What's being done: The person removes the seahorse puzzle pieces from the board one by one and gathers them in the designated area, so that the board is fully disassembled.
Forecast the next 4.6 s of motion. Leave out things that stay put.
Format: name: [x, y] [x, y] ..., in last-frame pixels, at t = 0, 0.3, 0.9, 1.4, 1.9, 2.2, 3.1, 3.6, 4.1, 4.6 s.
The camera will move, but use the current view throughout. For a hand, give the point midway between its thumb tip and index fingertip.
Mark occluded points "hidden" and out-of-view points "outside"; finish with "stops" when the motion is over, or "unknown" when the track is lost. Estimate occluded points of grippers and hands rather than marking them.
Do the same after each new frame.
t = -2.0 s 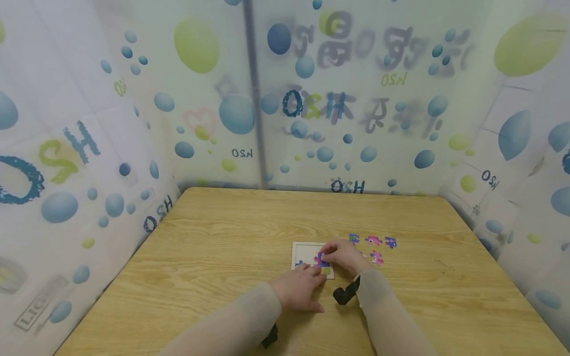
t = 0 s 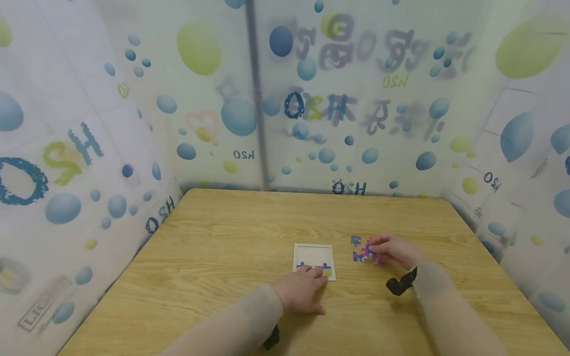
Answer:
purple and magenta puzzle piece: [369, 253] [387, 252] [398, 261] stops
right hand: [363, 248] [381, 251] [392, 259] [392, 257] [359, 243] [330, 249] [318, 264] [318, 264] [317, 265] [297, 267]

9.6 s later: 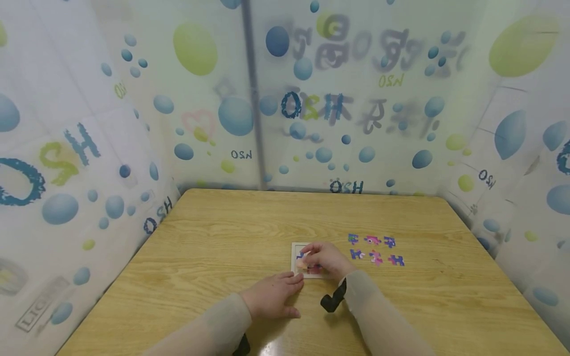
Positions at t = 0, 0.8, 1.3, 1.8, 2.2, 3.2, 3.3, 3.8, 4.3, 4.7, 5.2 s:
blue and peach puzzle piece: [302, 261] [323, 258] [350, 265] [359, 272] stops
right hand: [298, 257] [319, 253] [345, 261] [355, 269] [355, 268] [304, 265] stops

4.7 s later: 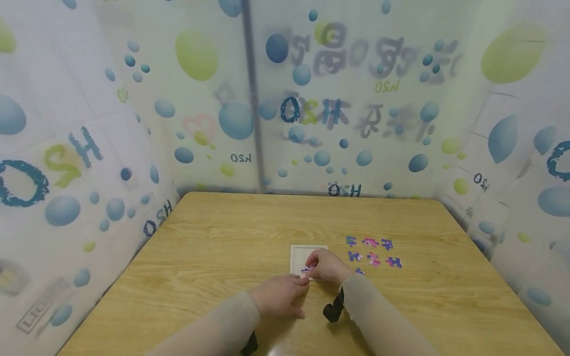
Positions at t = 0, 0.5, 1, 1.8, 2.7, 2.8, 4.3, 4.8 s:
pink puzzle piece with blue edge: [308, 271] [309, 270] [308, 270] [309, 269] [310, 268] [310, 268] [314, 261] [341, 260]
right hand: [303, 272] [302, 271] [302, 271] [303, 270] [304, 270] [304, 270] [310, 260] [335, 259]

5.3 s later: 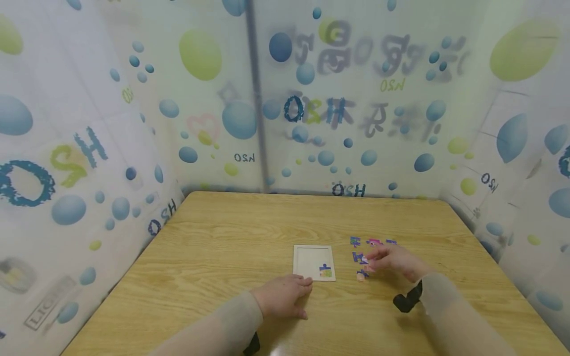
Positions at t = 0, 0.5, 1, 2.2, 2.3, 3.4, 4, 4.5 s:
pink puzzle piece with blue edge: [368, 262] [379, 271] [381, 277] stops
right hand: [361, 263] [375, 271] [379, 277] [343, 256] [339, 256] [317, 270] stops

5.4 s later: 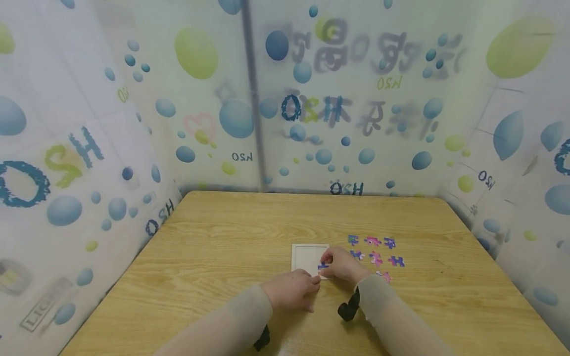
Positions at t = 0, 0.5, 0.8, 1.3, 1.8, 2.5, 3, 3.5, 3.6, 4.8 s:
blue and yellow-green puzzle piece: [323, 268] [324, 268] [324, 268] [323, 268] [323, 268] [323, 266] [321, 266] [325, 262] [326, 260] [387, 263]
right hand: [317, 268] [317, 268] [316, 268] [317, 267] [318, 266] [320, 266] [318, 264] [320, 258] [322, 258] [383, 263]

